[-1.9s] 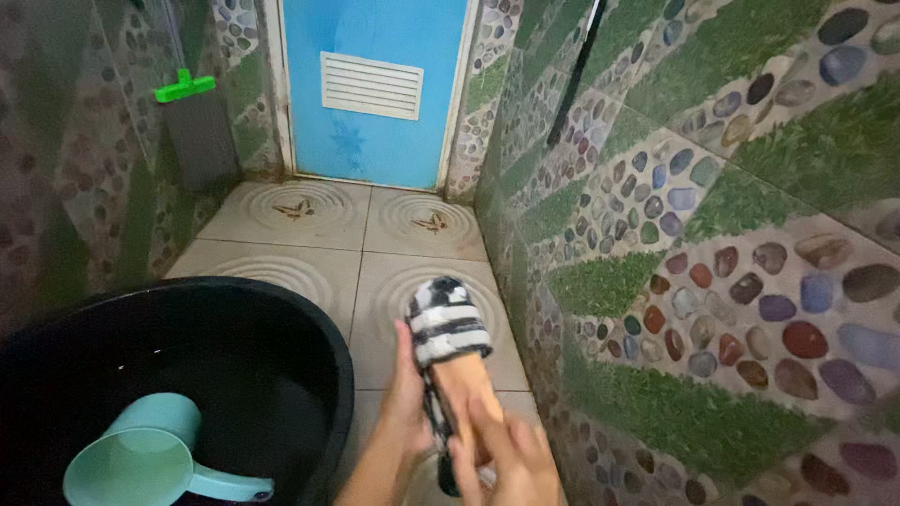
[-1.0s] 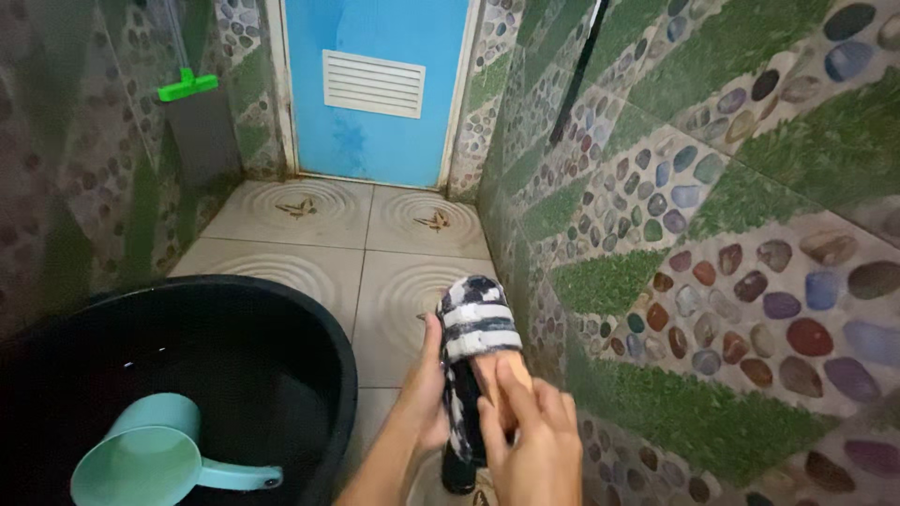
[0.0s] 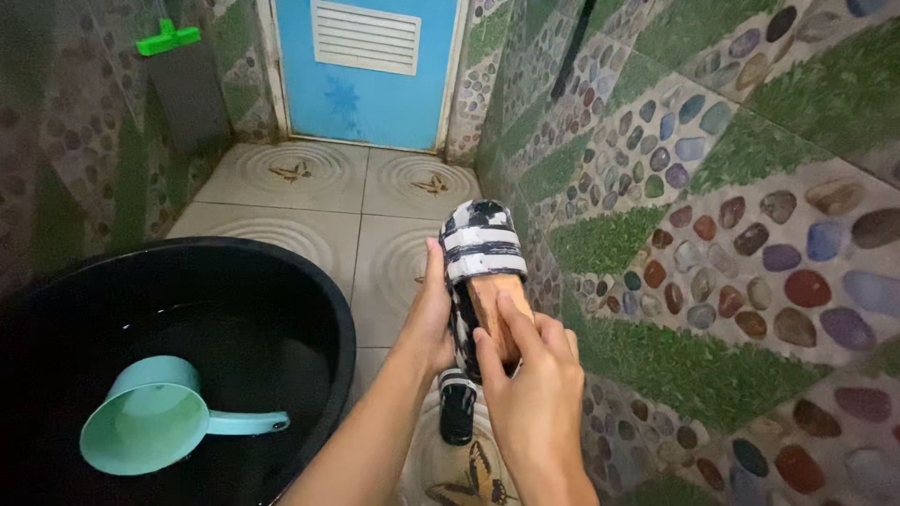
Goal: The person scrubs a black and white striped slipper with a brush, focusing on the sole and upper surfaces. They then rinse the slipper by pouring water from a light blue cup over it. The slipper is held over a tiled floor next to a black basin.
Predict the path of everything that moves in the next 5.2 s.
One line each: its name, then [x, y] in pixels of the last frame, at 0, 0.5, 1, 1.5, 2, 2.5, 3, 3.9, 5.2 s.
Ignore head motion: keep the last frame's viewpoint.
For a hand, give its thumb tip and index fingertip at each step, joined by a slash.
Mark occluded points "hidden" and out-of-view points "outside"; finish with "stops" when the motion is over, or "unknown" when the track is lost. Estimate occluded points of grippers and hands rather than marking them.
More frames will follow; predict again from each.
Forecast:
black and white striped slipper: [481, 281] [466, 303] [466, 313] [471, 327] [465, 330] [454, 334] [443, 348] [455, 387] [458, 327]
wooden scrub brush: [499, 309] [484, 340] [480, 355] [482, 361] [480, 349] [472, 364] [456, 406] [478, 399] [481, 345]
left hand: [430, 239]/[496, 251] [416, 254]/[478, 266] [418, 270]/[484, 281] [425, 294]/[490, 310] [422, 303]/[485, 315] [409, 301]/[475, 319] [398, 318]/[466, 342] [420, 354]/[478, 377] [420, 301]/[480, 312]
right hand: [485, 338]/[507, 298] [475, 386]/[496, 347] [460, 410]/[492, 361] [465, 392]/[495, 351] [463, 373]/[488, 337] [458, 399]/[479, 357] [449, 457]/[468, 407] [464, 426]/[482, 383] [463, 355]/[489, 323]

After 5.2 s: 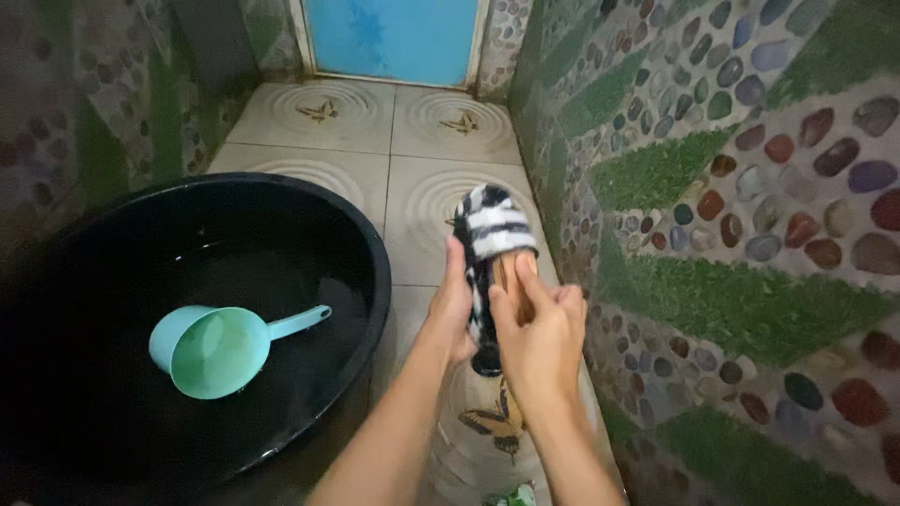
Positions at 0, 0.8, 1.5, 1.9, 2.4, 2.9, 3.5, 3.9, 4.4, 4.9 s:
black and white striped slipper: [489, 267] [494, 274] [480, 333] [483, 339] [489, 356] [477, 328] [489, 312] [494, 347] [494, 361] [478, 345]
wooden scrub brush: [515, 284] [509, 305] [517, 374] [508, 331] [521, 319] [523, 342] [514, 342] [527, 311] [530, 289] [488, 334]
left hand: [450, 239]/[512, 252] [451, 242]/[515, 261] [476, 289]/[491, 313] [475, 289]/[497, 321] [487, 320]/[500, 335] [445, 308]/[467, 319] [461, 297]/[508, 313] [483, 314]/[516, 337] [482, 322]/[515, 346] [461, 325]/[492, 342]
right hand: [496, 294]/[523, 262] [499, 346]/[518, 304] [514, 402]/[534, 368] [509, 355]/[520, 323] [518, 339]/[531, 305] [521, 354]/[535, 321] [510, 375]/[522, 336] [514, 333]/[526, 299] [519, 303]/[530, 265] [478, 366]/[476, 321]

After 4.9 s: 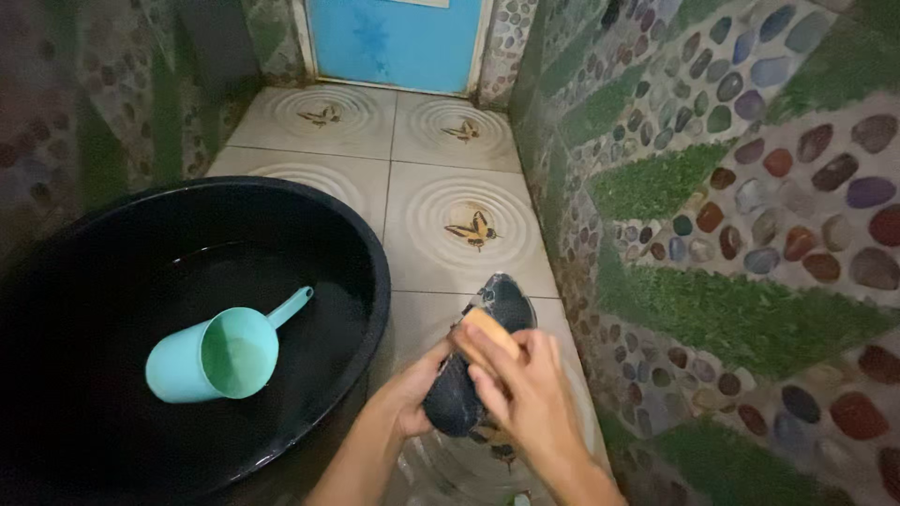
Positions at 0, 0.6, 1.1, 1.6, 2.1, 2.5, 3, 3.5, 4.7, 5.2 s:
black and white striped slipper: [475, 354] [483, 353] [467, 383] [478, 368] [462, 385] [471, 374] [478, 360] [482, 372] [483, 388] [470, 383]
wooden scrub brush: [487, 344] [479, 359] [484, 303] [512, 285] [479, 321] [495, 306] [532, 315] [523, 295] [526, 306] [523, 309]
left hand: [458, 334]/[490, 352] [459, 344]/[492, 361] [449, 353]/[482, 366] [469, 386]/[484, 365] [464, 383]/[475, 377] [474, 381]/[483, 380] [468, 379]/[481, 357] [473, 391]/[490, 371] [475, 404]/[493, 398] [453, 402]/[467, 388]
right hand: [476, 376]/[474, 331] [467, 392]/[468, 344] [473, 326]/[484, 285] [504, 291]/[518, 259] [467, 352]/[470, 308] [481, 333]/[495, 290] [529, 317]/[543, 286] [515, 307]/[529, 272] [514, 323]/[529, 286] [512, 329]/[525, 290]

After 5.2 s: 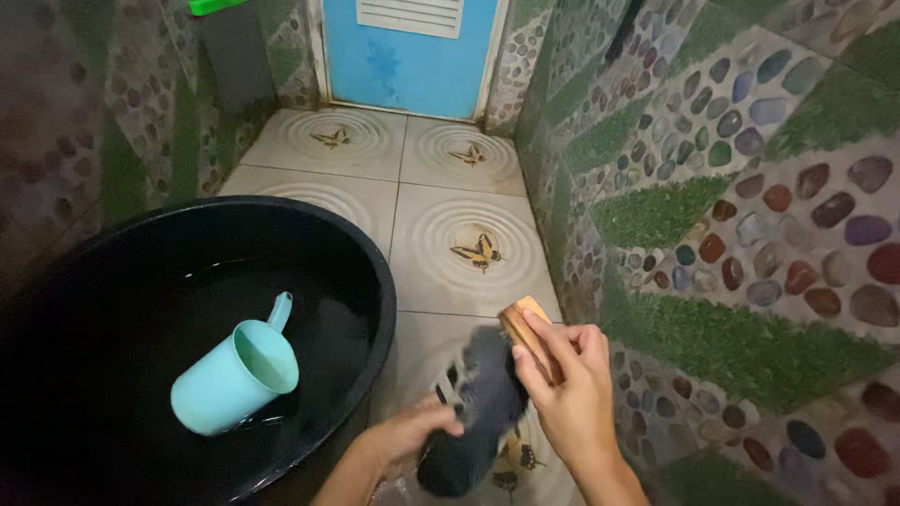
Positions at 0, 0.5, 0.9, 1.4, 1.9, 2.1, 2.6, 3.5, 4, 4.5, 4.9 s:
black and white striped slipper: [475, 408] [467, 405] [474, 407] [469, 375] [478, 385] [467, 344] [465, 349] [455, 368] [447, 351] [436, 350] [472, 350]
wooden scrub brush: [530, 336] [514, 388] [528, 348] [475, 354] [500, 307] [463, 351] [485, 325] [493, 349] [486, 347] [452, 395] [464, 358]
left hand: [458, 426]/[472, 412] [453, 419]/[467, 406] [457, 423]/[469, 417] [440, 338]/[483, 345] [458, 330]/[508, 368] [431, 318]/[487, 348] [433, 317]/[484, 330] [427, 330]/[478, 345] [415, 320]/[462, 332] [402, 325]/[456, 335] [448, 333]/[500, 348]
right hand: [519, 356]/[533, 317] [500, 419]/[508, 373] [515, 372]/[527, 330] [464, 384]/[471, 338] [489, 333]/[500, 289] [454, 391]/[456, 339] [476, 364]/[479, 314] [482, 385]/[495, 337] [478, 374]/[491, 331] [443, 426]/[450, 380] [456, 386]/[465, 343]

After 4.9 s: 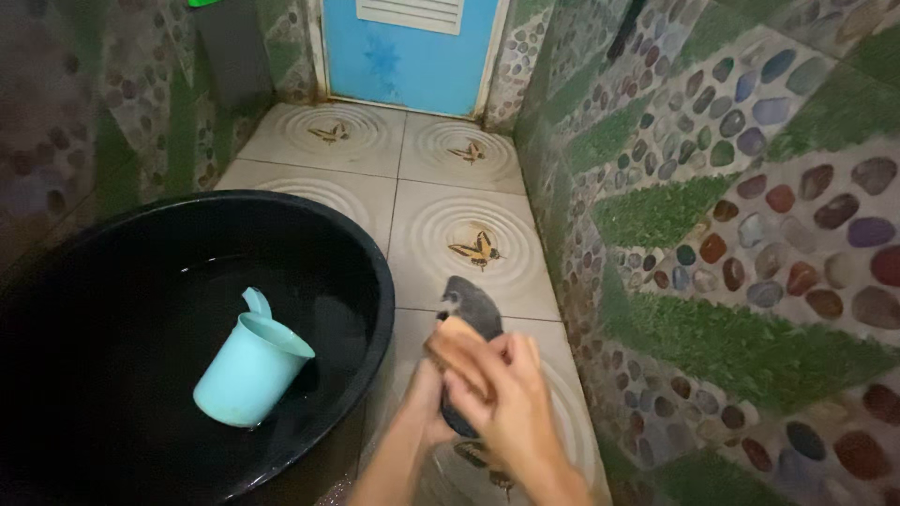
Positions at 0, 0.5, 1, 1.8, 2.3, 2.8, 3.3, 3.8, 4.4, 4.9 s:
black and white striped slipper: [468, 349] [477, 384] [461, 352] [438, 350] [488, 371] [445, 346] [471, 360] [443, 354] [469, 377] [479, 408]
wooden scrub brush: [461, 356] [471, 312] [460, 373] [448, 405] [497, 289] [455, 403] [508, 280] [485, 379] [523, 302] [497, 323]
left hand: [445, 331]/[496, 346] [449, 340]/[499, 353] [428, 337]/[488, 356] [406, 320]/[454, 330] [457, 336]/[509, 353] [407, 333]/[459, 347] [431, 330]/[486, 352] [404, 332]/[455, 336] [428, 351]/[477, 374] [459, 361]/[495, 388]
right hand: [453, 384]/[463, 341] [466, 329]/[475, 292] [455, 397]/[467, 359] [442, 432]/[453, 384] [487, 306]/[506, 273] [446, 425]/[458, 379] [499, 294]/[515, 260] [472, 396]/[493, 355] [510, 315]/[530, 282] [487, 341]/[507, 309]

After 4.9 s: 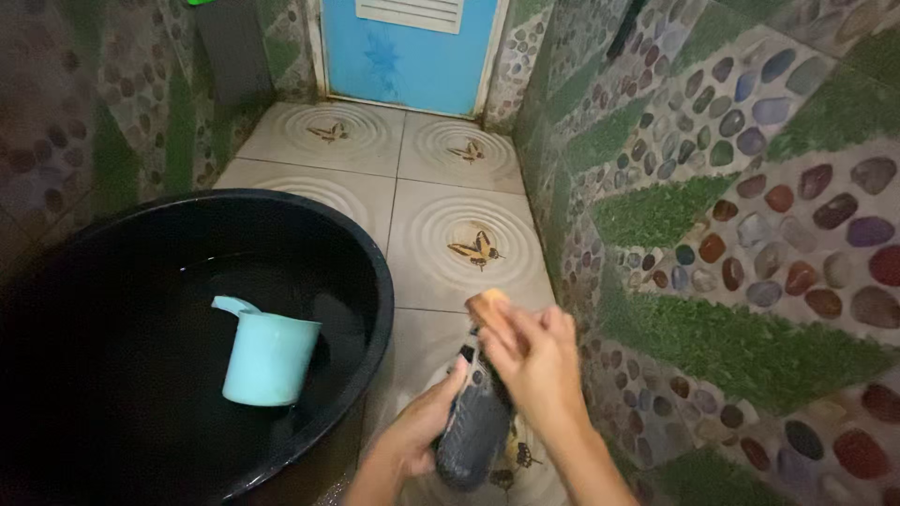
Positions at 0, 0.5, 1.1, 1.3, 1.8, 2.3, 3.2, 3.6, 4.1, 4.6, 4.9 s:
black and white striped slipper: [478, 408] [456, 341] [480, 372] [452, 353] [432, 335] [443, 331] [476, 358] [461, 323] [461, 312] [484, 351] [501, 338]
wooden scrub brush: [496, 323] [452, 392] [494, 296] [476, 346] [475, 394] [476, 322] [490, 309] [485, 301] [496, 332] [524, 349] [525, 392]
left hand: [459, 360]/[494, 388] [416, 327]/[473, 354] [459, 337]/[506, 353] [433, 325]/[477, 334] [412, 317]/[450, 319] [438, 327]/[484, 322] [452, 329]/[508, 326] [428, 295]/[488, 297] [426, 285]/[485, 296] [458, 314]/[507, 333] [472, 300]/[531, 325]
right hand: [487, 341]/[506, 310] [442, 416]/[456, 373] [486, 312]/[504, 279] [465, 364]/[484, 327] [461, 411]/[483, 373] [461, 332]/[482, 302] [480, 324]/[500, 292] [472, 318]/[492, 282] [482, 352]/[506, 319] [517, 389]/[523, 339] [528, 439]/[515, 380]

